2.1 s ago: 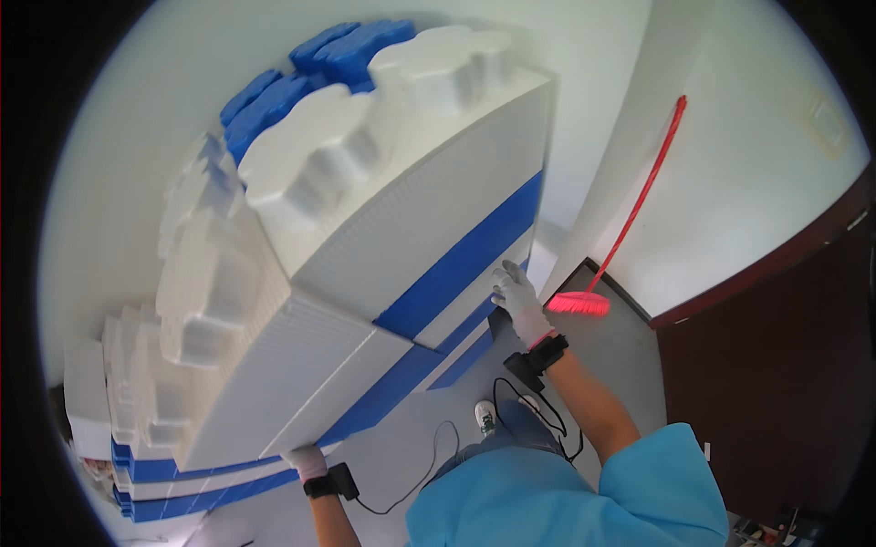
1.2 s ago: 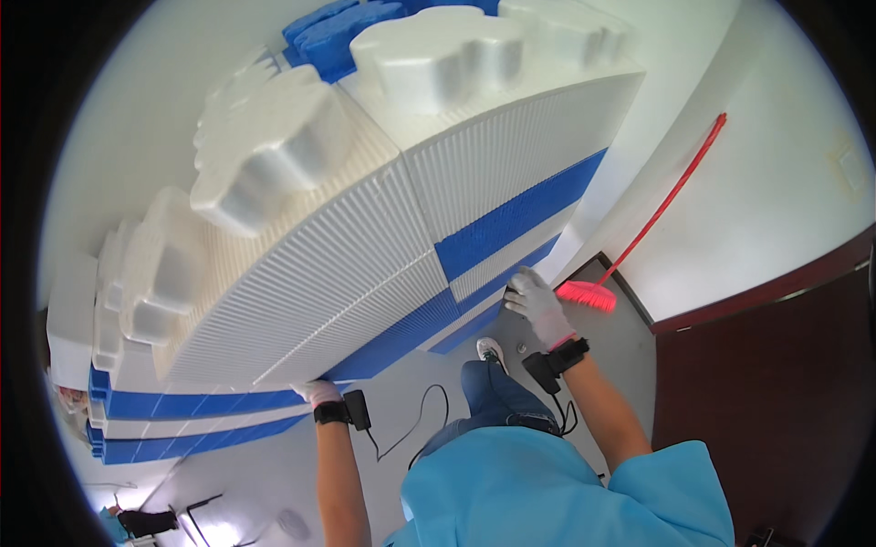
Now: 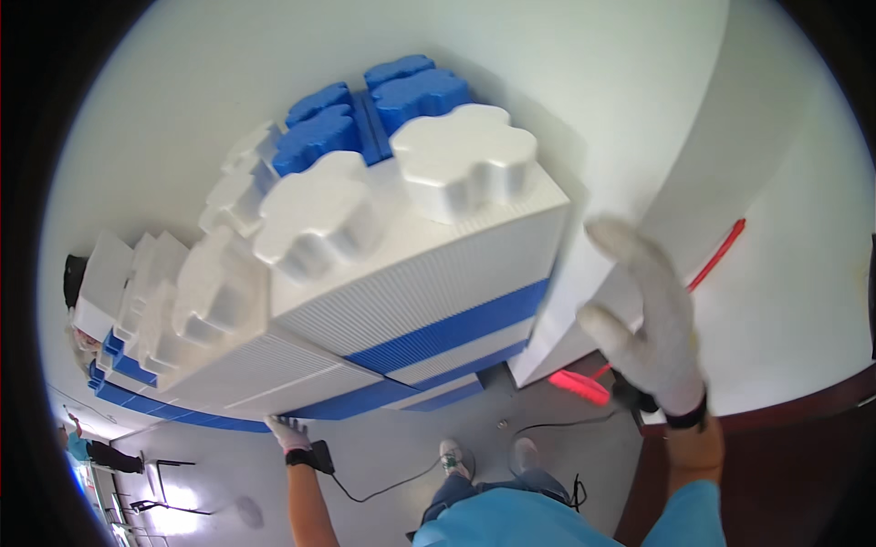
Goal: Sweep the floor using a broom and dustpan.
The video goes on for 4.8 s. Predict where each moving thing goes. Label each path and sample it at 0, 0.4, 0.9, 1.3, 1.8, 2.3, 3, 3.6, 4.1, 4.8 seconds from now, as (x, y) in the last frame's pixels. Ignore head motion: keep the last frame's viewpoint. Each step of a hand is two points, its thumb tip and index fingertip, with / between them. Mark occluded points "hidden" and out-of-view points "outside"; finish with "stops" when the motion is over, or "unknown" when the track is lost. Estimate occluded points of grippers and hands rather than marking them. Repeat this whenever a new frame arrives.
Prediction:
red broom: (701, 278) (701, 278) (701, 278) (701, 278) (701, 278) (701, 278) (527, 506) outside outside hidden
tall blue and white striped block stack: (376, 321) (375, 328) (383, 339) (379, 345) (384, 334) (429, 284) stops
left hand: (262, 415)/(273, 412) (292, 413)/(313, 408) (315, 408)/(324, 404) (317, 408)/(327, 406) (311, 413)/(322, 411) (333, 483)/(342, 487) outside outside outside unknown
right hand: (589, 304)/(602, 227) (536, 195)/(461, 107) (501, 199)/(410, 126) (481, 205)/(394, 121) (581, 201)/(504, 109) (698, 313)/(707, 307) (616, 323)/(617, 329) (346, 456)/(362, 462) (233, 498)/(243, 501) (259, 545)/outside

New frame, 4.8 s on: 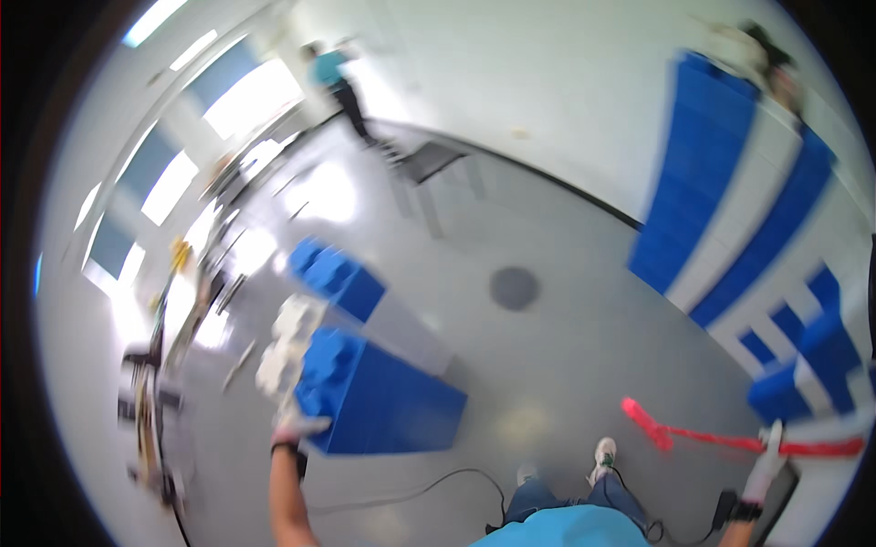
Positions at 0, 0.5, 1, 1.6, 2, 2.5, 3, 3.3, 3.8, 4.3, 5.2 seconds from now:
red broom: (719, 440) (742, 515) outside (737, 540) (741, 522) (752, 508) (755, 495) (731, 498) (698, 470) (694, 476) (723, 477)
short blue block stack: (376, 399) (429, 382) (585, 341) (762, 307) (766, 312) (766, 318) (775, 322) stops
white block stack: (290, 349) (290, 349) (290, 349) (290, 349) (290, 349) (290, 349) (290, 349) (290, 349) (290, 349) (345, 365) (478, 407)
left hand: (325, 424)/(299, 385) (363, 410)/(331, 367) (610, 321)/(627, 247) (790, 264)/(810, 242) (797, 268)/(812, 249) (797, 271)/(813, 253) (762, 292)/(771, 262) (633, 362)/(627, 330) (424, 394)/(393, 380) (297, 391)/(270, 354) (403, 419)/(381, 350)
right hand: (777, 422)/(772, 435) (782, 491)/(772, 501) outside (781, 543)/(774, 544) (792, 526)/(786, 528) (805, 505)/(797, 508) (795, 487)/(786, 490) (764, 502)/(754, 506) (730, 480)/(735, 480) (704, 468)/(716, 465) (760, 473)/(760, 469)

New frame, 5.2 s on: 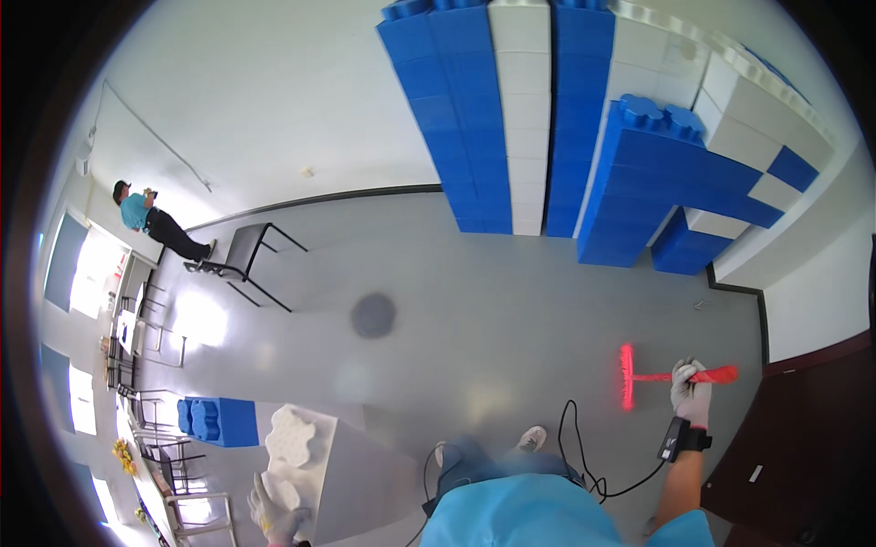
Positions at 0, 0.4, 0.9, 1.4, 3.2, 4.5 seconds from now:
red broom: (660, 377) (682, 370) (679, 345) (674, 343) (576, 249) (536, 234)
white block stack: (349, 476) (410, 363) (537, 187) (558, 171) (558, 178) (558, 178)
left hand: (306, 516)/(253, 476) (366, 384)/(335, 302) (506, 150)/(516, 108) (530, 126)/(542, 92) (401, 133)/(408, 126) (415, 130)/(415, 123)
right hand: (696, 360)/(693, 357) (709, 370)/(706, 361) (702, 367)/(704, 361) (699, 369)/(700, 364) (578, 254)/(587, 255) (521, 240)/(534, 241)

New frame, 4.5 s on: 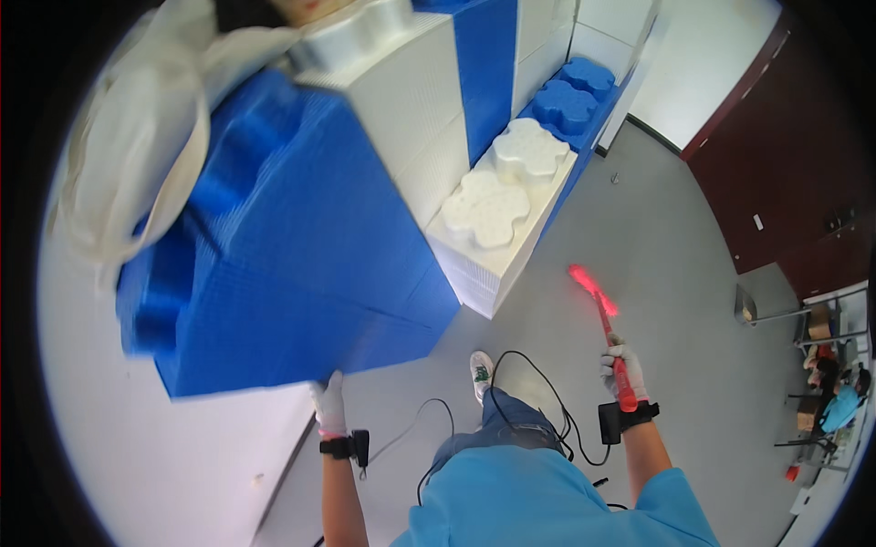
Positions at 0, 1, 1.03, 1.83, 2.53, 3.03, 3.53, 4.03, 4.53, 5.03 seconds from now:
red broom: (608, 330) (540, 482) (540, 482) (589, 420) (679, 403) (653, 333) (637, 313) (622, 323) (642, 317) (646, 300)
white block stack with blue top: hidden outside outside outside outside (524, 542) (439, 370) (426, 337) (420, 337) (430, 341)
left hand: (339, 374)/(318, 362) (521, 543)/outside (530, 543)/outside outside outside outside (423, 353)/(329, 383) (419, 255)/(350, 294) (384, 307)/(340, 348) (580, 516)/(576, 523)
right hand: (611, 350)/(611, 335) (620, 475)/(621, 475) (615, 475)/(616, 474) (676, 398)/(685, 397) (748, 452)/(750, 456) (723, 379)/(724, 385) (714, 381)/(714, 384) (690, 409)/(693, 416) (725, 376)/(729, 382) (723, 321)/(725, 324)

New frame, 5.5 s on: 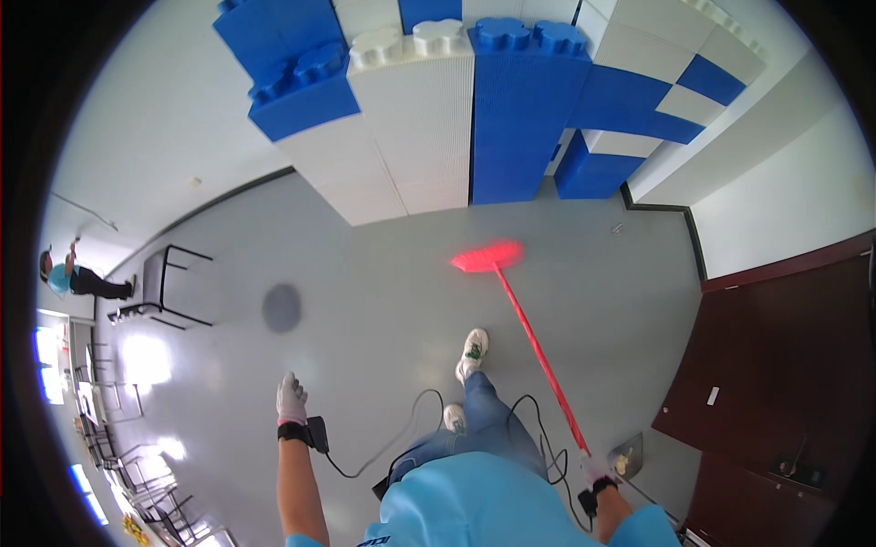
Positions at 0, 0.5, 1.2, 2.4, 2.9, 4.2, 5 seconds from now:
red broom: (535, 345) (543, 409) (499, 391) (619, 377) (587, 449) (611, 396) (545, 435)
left hand: (287, 373)/(291, 375) (327, 513)/(332, 520) (338, 532)/(340, 534) (391, 381)/(379, 368) (429, 367)/(420, 360) (454, 260)/(446, 251) (469, 309)/(463, 294)
right hand: (582, 454)/(584, 465) (594, 535)/(599, 543) (542, 450)/(543, 452) (597, 456)/(587, 462) outside (549, 458)/(533, 464) (470, 538)/(458, 544)

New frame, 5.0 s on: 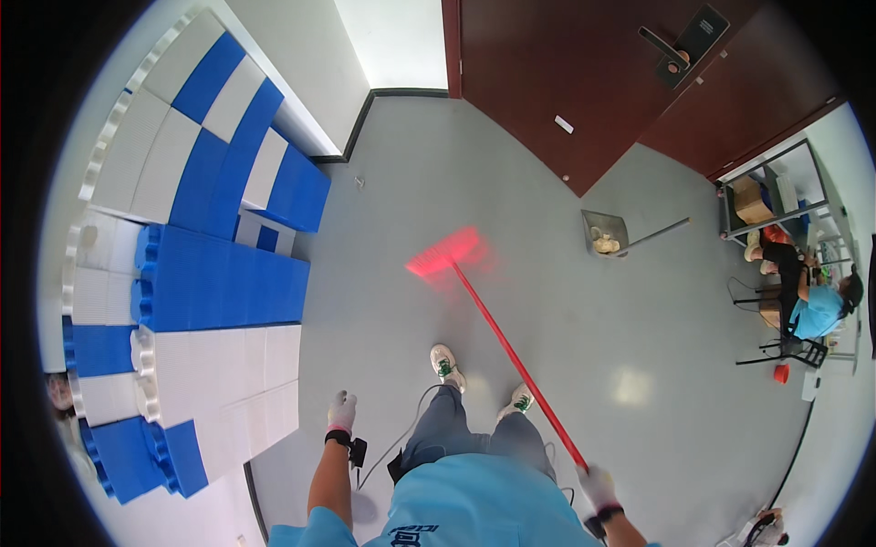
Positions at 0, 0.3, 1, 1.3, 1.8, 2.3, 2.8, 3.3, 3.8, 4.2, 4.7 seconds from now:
red broom: (509, 351) (500, 327) (597, 411) (584, 353) (535, 457) (609, 400) (586, 434) (652, 362) (647, 367) (637, 382) (591, 412)
gray long-handled dustpan: (605, 235) (605, 235) (605, 235) (605, 235) (605, 235) (605, 235) (605, 235) (605, 235) (611, 232) (585, 240) (494, 290)
left hand: (352, 396)/(344, 391) (370, 436)/(358, 430) (412, 431)/(397, 422) (396, 422)/(384, 409) (367, 423)/(357, 412) (395, 419)/(384, 407) (486, 349)/(474, 338) (641, 210)/(629, 225) (646, 231)/(643, 232) (600, 254)/(597, 257) (475, 309)/(472, 313)
right hand: (579, 467)/(584, 475) (569, 396)/(575, 403) (642, 516)/(645, 520) (591, 450)/(588, 458) outside (578, 495)/(566, 503) outside (600, 454)/(582, 462) (599, 445)/(588, 453) (584, 444)/(572, 450) (525, 471)/(517, 472)

